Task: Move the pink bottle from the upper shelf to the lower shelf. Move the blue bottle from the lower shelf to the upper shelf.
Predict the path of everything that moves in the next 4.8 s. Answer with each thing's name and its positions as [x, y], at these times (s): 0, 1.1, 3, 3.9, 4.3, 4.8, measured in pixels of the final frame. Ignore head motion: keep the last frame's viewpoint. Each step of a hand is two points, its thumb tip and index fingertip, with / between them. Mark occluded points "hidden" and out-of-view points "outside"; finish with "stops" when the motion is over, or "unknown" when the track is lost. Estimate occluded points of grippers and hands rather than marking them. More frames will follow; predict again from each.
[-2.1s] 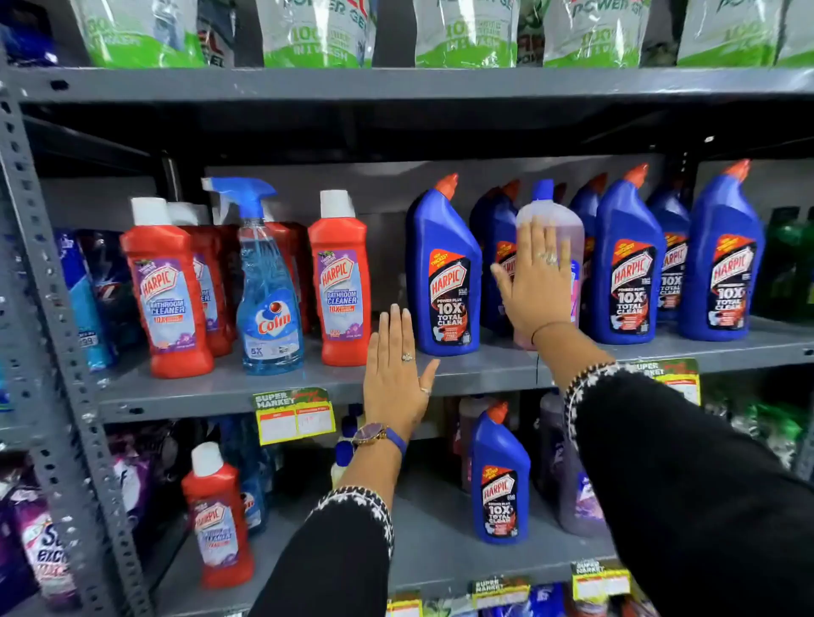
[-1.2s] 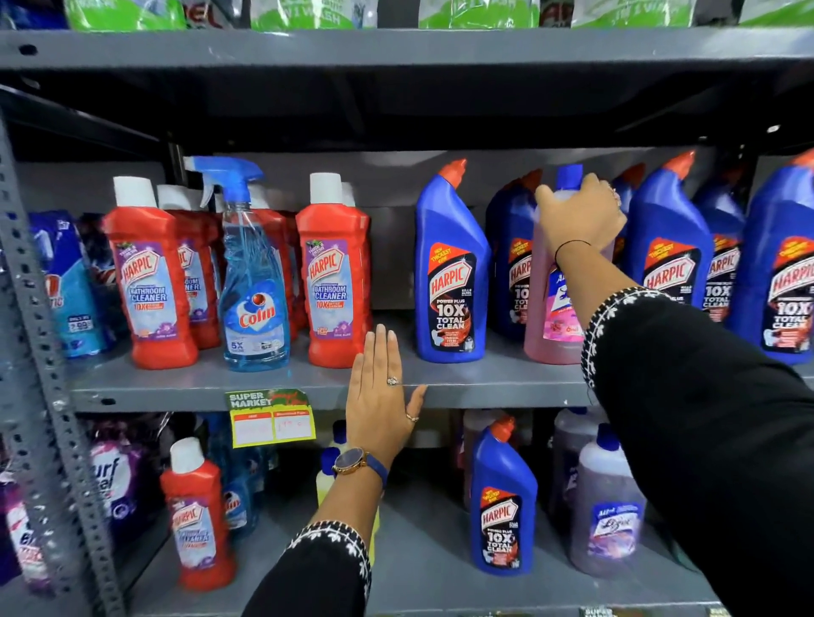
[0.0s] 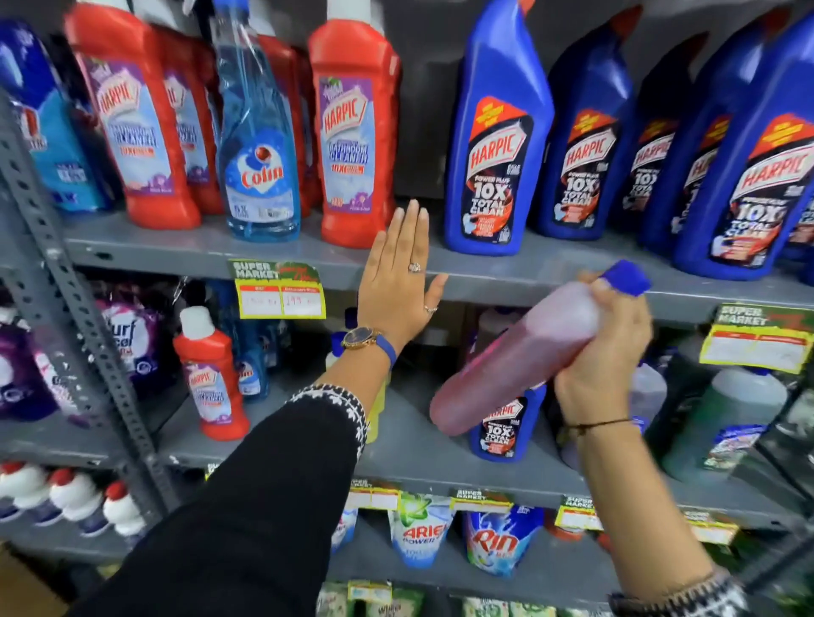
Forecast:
pink Lizol bottle: [528, 354] [416, 389] [429, 380] stops
blue Harpic bottle: [507, 417] [507, 417] [660, 139] [631, 143] [633, 144] [623, 159]
right hand: [593, 285]/[594, 281] [409, 337]/[433, 331] outside [553, 207]/[685, 155] [560, 205]/[686, 157] [411, 366]/[455, 333]

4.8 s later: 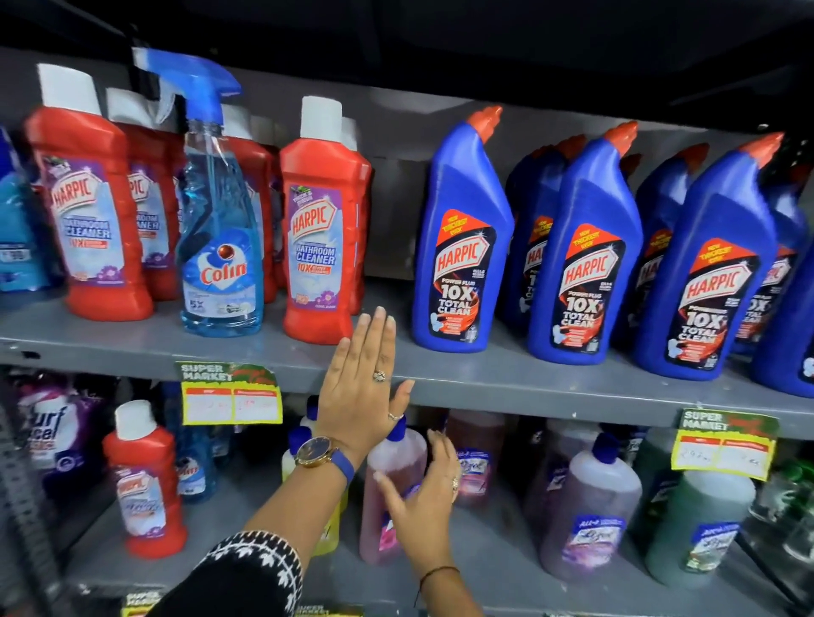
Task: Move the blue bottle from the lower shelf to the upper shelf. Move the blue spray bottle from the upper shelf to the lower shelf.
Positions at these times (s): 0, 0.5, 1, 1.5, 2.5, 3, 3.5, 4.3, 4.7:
pink Lizol bottle: [390, 491] [409, 489] [482, 492] stops
blue Colin spray bottle: [218, 219] [218, 219] [218, 219] [218, 219] [218, 219] [203, 206] [121, 202] outside [65, 489]
left hand: [406, 363]/[386, 308] [406, 364]/[388, 310] [405, 363]/[382, 313] [392, 383]/[384, 321] [6, 305]/outside outside outside [1, 310]/outside [2, 309]/outside
right hand: [375, 471]/[424, 430] [377, 488]/[445, 442] [451, 482]/[525, 456] [406, 526]/[473, 498] [89, 266]/[130, 223] [186, 249]/[264, 239] [143, 226]/[211, 220] [72, 493]/[153, 453] [174, 500]/[230, 482]

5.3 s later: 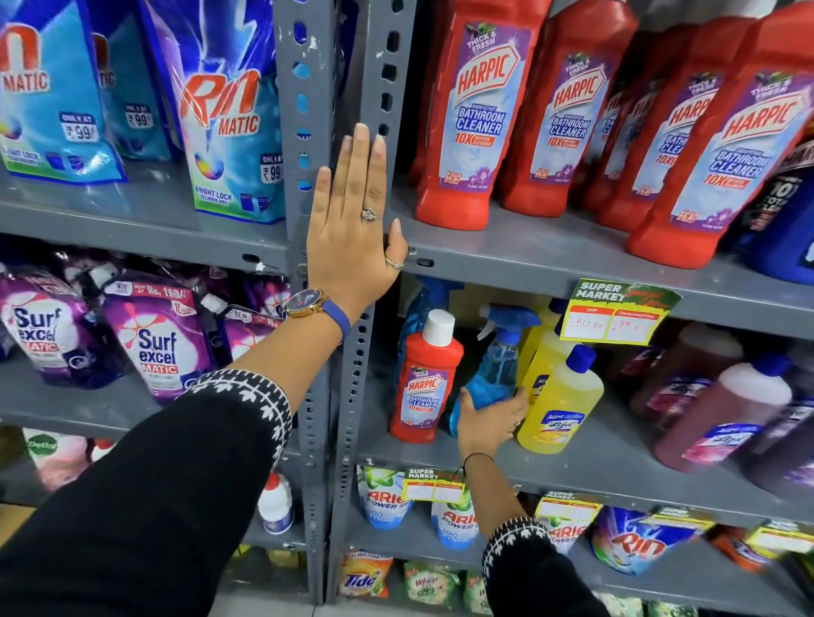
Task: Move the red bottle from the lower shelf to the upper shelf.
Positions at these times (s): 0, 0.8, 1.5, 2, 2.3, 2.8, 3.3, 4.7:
blue Colin spray bottle: [491, 379] [508, 369] [508, 369] [508, 369] [508, 369] [508, 369] [508, 369] [426, 371]
red Harpic bottle: [425, 379] [425, 378] [576, 199] [610, 101] [589, 102] [602, 102] stops
right hand: [466, 391]/[521, 388] [392, 393]/[448, 365] [517, 199]/[607, 194] [544, 120]/[674, 81] [523, 128]/[657, 93] [527, 152]/[658, 119] [435, 335]/[460, 320] [400, 394]/[462, 357]

